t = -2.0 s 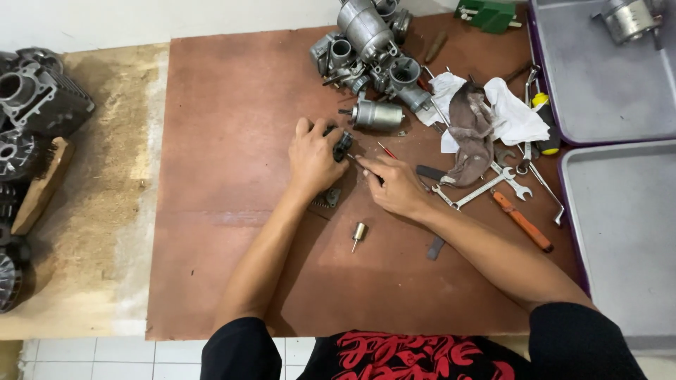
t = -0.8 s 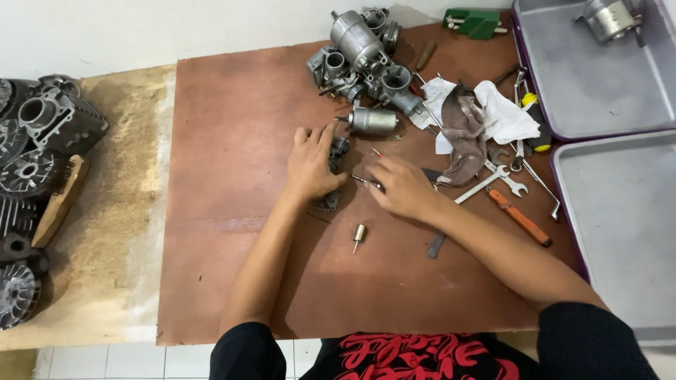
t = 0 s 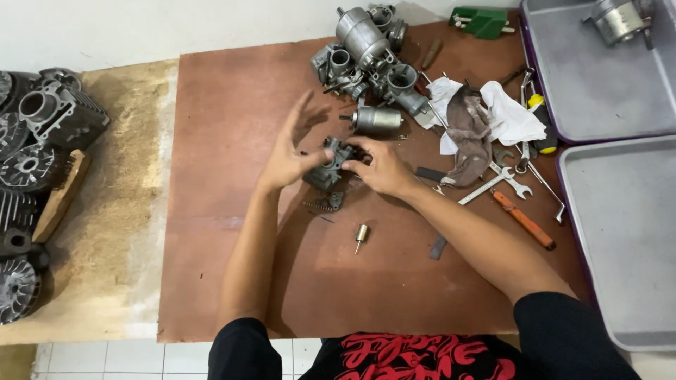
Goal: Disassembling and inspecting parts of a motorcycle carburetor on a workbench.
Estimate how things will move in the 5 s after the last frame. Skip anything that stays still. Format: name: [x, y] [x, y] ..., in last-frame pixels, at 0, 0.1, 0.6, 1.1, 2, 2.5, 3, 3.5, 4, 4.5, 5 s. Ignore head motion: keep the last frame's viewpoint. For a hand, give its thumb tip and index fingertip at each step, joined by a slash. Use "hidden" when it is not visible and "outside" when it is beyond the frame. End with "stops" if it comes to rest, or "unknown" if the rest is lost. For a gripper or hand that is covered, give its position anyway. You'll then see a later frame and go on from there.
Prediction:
left hand: [340, 153]/[314, 87] [324, 133]/[302, 86] [294, 118]/[318, 112] [273, 121]/[316, 116] [282, 124]/[315, 118] [288, 125]/[317, 118] [284, 126]/[317, 117] [287, 126]/[318, 115] [277, 121]/[312, 113] [290, 127]/[319, 118] [297, 134]/[322, 120]
right hand: [344, 166]/[345, 142] [345, 166]/[347, 142] [344, 165]/[349, 146] [347, 167]/[352, 157] [355, 182]/[347, 177] [367, 169]/[362, 149] [351, 174]/[336, 147] [350, 175]/[335, 148] [370, 170]/[361, 150] [348, 175]/[334, 150] [331, 168]/[332, 145]

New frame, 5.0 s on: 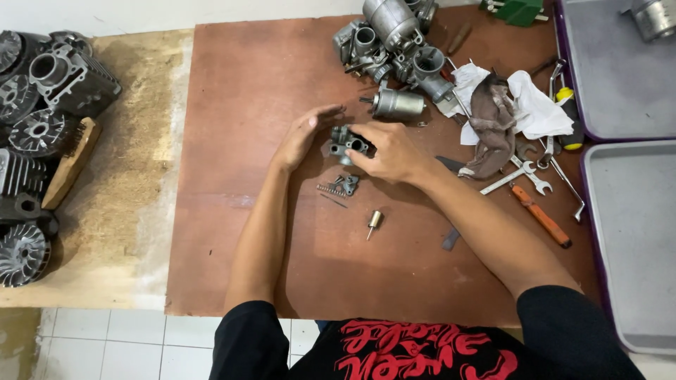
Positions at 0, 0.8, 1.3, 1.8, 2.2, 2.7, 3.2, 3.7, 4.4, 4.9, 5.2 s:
left hand: [314, 116]/[339, 103] [348, 183]/[354, 135] [349, 181]/[358, 134] [353, 158]/[353, 119] [355, 156]/[356, 120] stops
right hand: [347, 154]/[349, 130] [359, 155]/[347, 141] [366, 156]/[351, 142] [372, 146]/[363, 129] [398, 132]/[396, 152] [395, 135]/[391, 158] [386, 129]/[375, 152] [377, 206]/[388, 193] [375, 198]/[392, 186] [382, 203]/[388, 183] [380, 201]/[384, 190]

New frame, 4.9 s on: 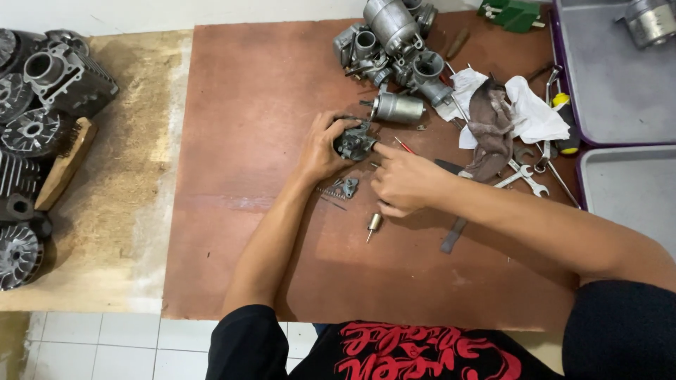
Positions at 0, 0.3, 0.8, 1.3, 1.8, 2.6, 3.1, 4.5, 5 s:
metal coil spring: [332, 193] [332, 193] [332, 193] [332, 193] [331, 199] [380, 164] [411, 150] [400, 151] [412, 159]
small metal carburetor cap: [350, 187] [350, 187] [350, 187] [359, 190] [361, 190] stops
right hand: [382, 203]/[388, 184] [379, 201]/[384, 191] [359, 188]/[364, 183] [366, 205]/[370, 197] [347, 202]/[353, 197] [395, 165]/[394, 152] [402, 150]/[399, 128] [388, 155]/[389, 140] [386, 223]/[364, 210]

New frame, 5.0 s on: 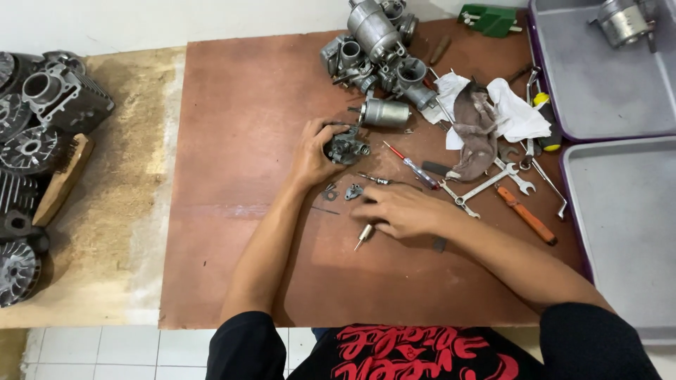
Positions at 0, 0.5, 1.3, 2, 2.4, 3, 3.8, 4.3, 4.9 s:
metal coil spring: [398, 160] [410, 168] [408, 167] [407, 167] [395, 165] hidden hidden hidden hidden
brass throttle slide with needle: [367, 232] [388, 160] [399, 152] [385, 158] [374, 154] [366, 150] [365, 148] [362, 148] hidden
right hand: [378, 224]/[356, 213] [389, 172]/[385, 156] [407, 152]/[397, 143] [391, 167]/[387, 155] [382, 163]/[375, 154] [377, 160]/[370, 153] [374, 159]/[367, 150] [373, 157]/[365, 148] [367, 156]/[361, 145]

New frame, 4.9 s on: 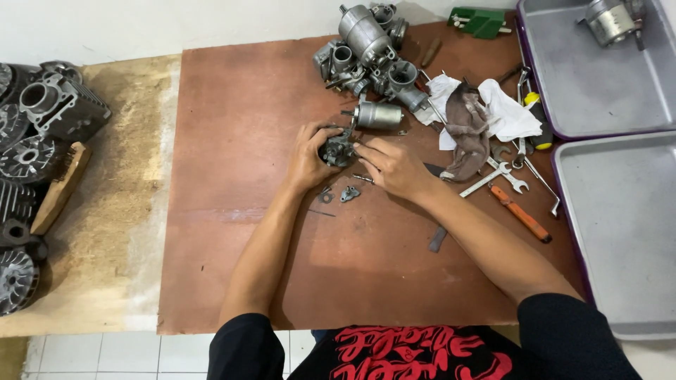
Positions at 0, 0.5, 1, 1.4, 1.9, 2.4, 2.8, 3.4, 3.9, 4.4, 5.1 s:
left hand: [341, 166]/[342, 131] [341, 164]/[342, 131] [344, 166]/[344, 131] [342, 167]/[337, 130] [345, 175]/[339, 151] [343, 178]/[338, 156] [338, 181]/[335, 157] [330, 155]/[339, 141] [343, 150]/[345, 147] [343, 152]/[345, 146] [341, 150]/[347, 140]
right hand: [362, 158]/[356, 147] [358, 157]/[352, 147] [358, 162]/[356, 135] [351, 155]/[350, 140] [339, 145]/[338, 138] [342, 148]/[342, 143] [342, 153]/[331, 144] [344, 151]/[351, 138] [343, 156]/[351, 140] [341, 159]/[351, 139] [356, 199]/[356, 194]

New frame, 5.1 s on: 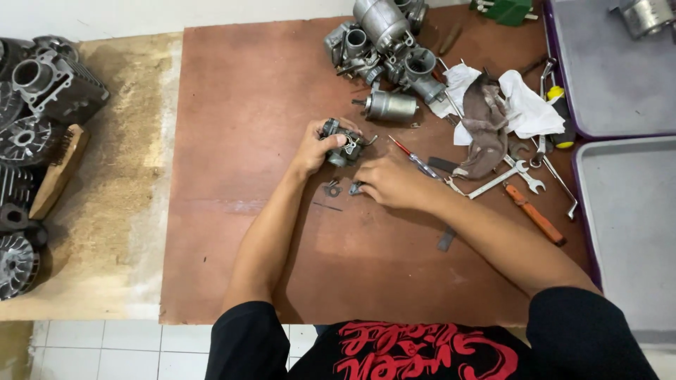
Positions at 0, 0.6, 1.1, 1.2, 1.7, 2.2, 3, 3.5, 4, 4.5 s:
small metal carburetor cap: [356, 189] [361, 206] [366, 204] [367, 204] [372, 202] [372, 202] [371, 197] [363, 195] [353, 203] [380, 193]
thin dark gasket: [333, 191] [333, 191] [333, 191] [331, 192] [372, 190] [385, 198] [388, 192] [390, 189] hidden hidden
right hand: [362, 191]/[362, 186] [366, 201]/[361, 202] [341, 197]/[345, 192] [339, 198]/[344, 194] [376, 191]/[377, 184] [393, 199]/[381, 185] [382, 196]/[373, 183] [396, 193]/[376, 181] [361, 201]/[346, 196] [384, 193]/[377, 190]

